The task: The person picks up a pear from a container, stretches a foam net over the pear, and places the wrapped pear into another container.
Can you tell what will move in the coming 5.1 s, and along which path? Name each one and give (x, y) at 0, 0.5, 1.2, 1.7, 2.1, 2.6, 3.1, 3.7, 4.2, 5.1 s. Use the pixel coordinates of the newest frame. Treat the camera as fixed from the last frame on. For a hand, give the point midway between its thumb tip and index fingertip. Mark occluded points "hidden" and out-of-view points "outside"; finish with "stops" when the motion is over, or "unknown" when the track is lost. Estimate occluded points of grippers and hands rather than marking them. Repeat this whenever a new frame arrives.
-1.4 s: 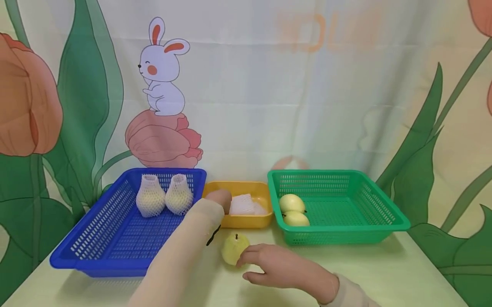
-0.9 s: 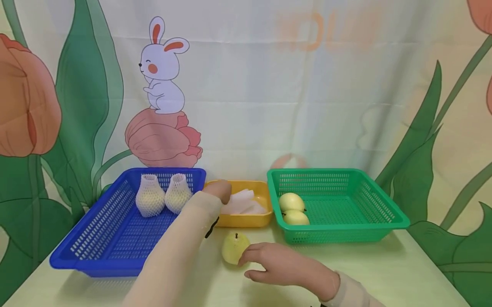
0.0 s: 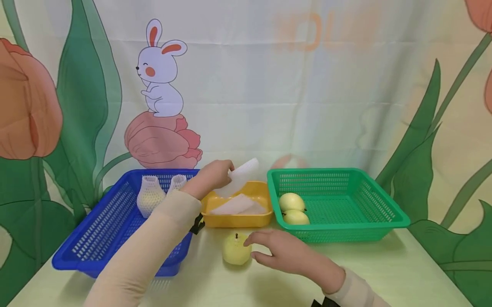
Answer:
white foam net: (239, 177) (239, 183) (246, 195) (248, 197) (246, 204) (242, 209) (238, 224) (239, 236) (238, 244) (238, 246)
left hand: (227, 173) (224, 182) (239, 203) (240, 200) (229, 202) (224, 207) (223, 224) (218, 236) (217, 252) (227, 252)
right hand: (243, 240) (244, 215) (241, 203) (244, 201) (256, 200) (251, 210) (249, 216) (253, 235) (252, 243) (248, 244)

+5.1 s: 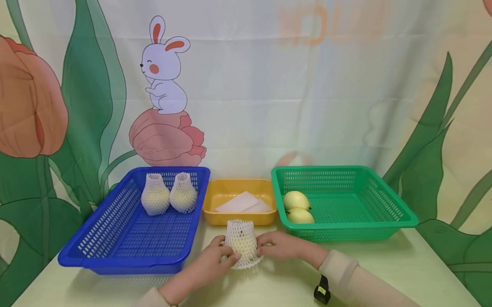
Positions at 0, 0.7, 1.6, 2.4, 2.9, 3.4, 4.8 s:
yellow pear: (244, 247) (244, 247) (243, 248) (250, 252) (246, 237) (222, 206) (182, 172)
white foam net: (242, 244) (244, 248) (243, 249) (250, 252) (246, 238) (223, 210) (182, 174)
left hand: (231, 250) (230, 246) (235, 230) (242, 239) (239, 224) (218, 196) (186, 170)
right hand: (252, 243) (253, 242) (254, 248) (258, 246) (260, 238) (252, 232) (180, 237)

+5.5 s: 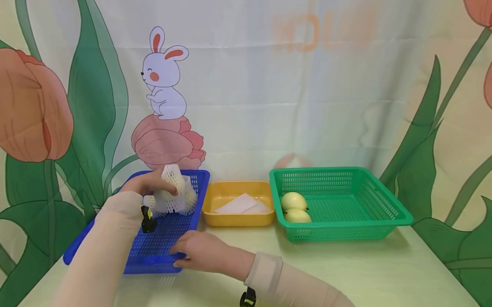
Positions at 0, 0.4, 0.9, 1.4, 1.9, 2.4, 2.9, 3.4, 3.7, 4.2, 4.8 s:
yellow pear: (174, 185) (174, 197) (179, 217) stops
white foam net: (175, 188) (174, 200) (179, 217) stops
left hand: (178, 181) (179, 191) (185, 201) (180, 209) (181, 206) (192, 172) (201, 173) (218, 180) (242, 189) (277, 214) (281, 220)
right hand: (176, 248) (177, 249) (176, 249) (176, 249) (177, 248) (177, 249) (187, 244) (224, 200) (254, 180) (280, 175) (284, 182)

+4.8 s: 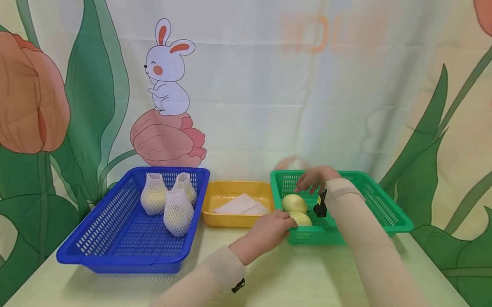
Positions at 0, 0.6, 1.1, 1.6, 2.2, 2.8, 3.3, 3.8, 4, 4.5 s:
yellow pear: (294, 204) (294, 204) (293, 205) (294, 204) (298, 184) (265, 212) (247, 241) stops
left hand: (282, 222) (281, 223) (281, 224) (281, 224) (280, 226) (232, 239) (206, 242) stops
right hand: (284, 184) (281, 194) (280, 198) (279, 197) (281, 178) (254, 205) (236, 231) (233, 232) (234, 234) (233, 236)

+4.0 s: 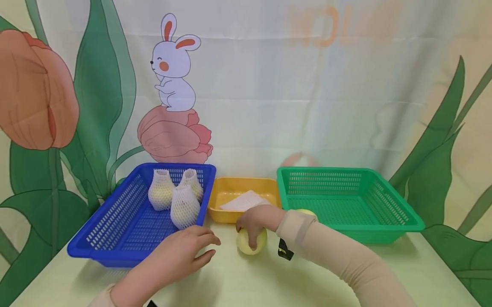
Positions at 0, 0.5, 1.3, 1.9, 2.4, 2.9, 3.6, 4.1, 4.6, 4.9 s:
white foam net: (243, 201) (243, 201) (243, 201) (243, 201) (243, 201) (250, 200) (250, 201) (246, 183) (237, 162) (241, 179)
left hand: (215, 238) (216, 237) (227, 185) (243, 182) (241, 198) (239, 205) (235, 200) (236, 180) (231, 165) (234, 180)
right hand: (240, 231) (239, 233) (230, 232) (238, 248) (248, 258) (250, 261) (253, 259) (254, 249) (257, 227) (254, 210)

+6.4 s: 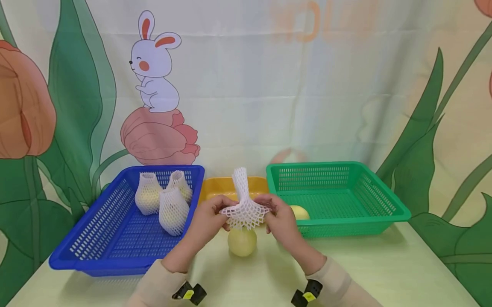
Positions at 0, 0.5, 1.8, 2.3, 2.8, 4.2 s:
white foam net: (244, 206) (246, 207) (243, 234) (245, 241) stops
right hand: (253, 200) (255, 205) (257, 233) (257, 239) (256, 241) (256, 245)

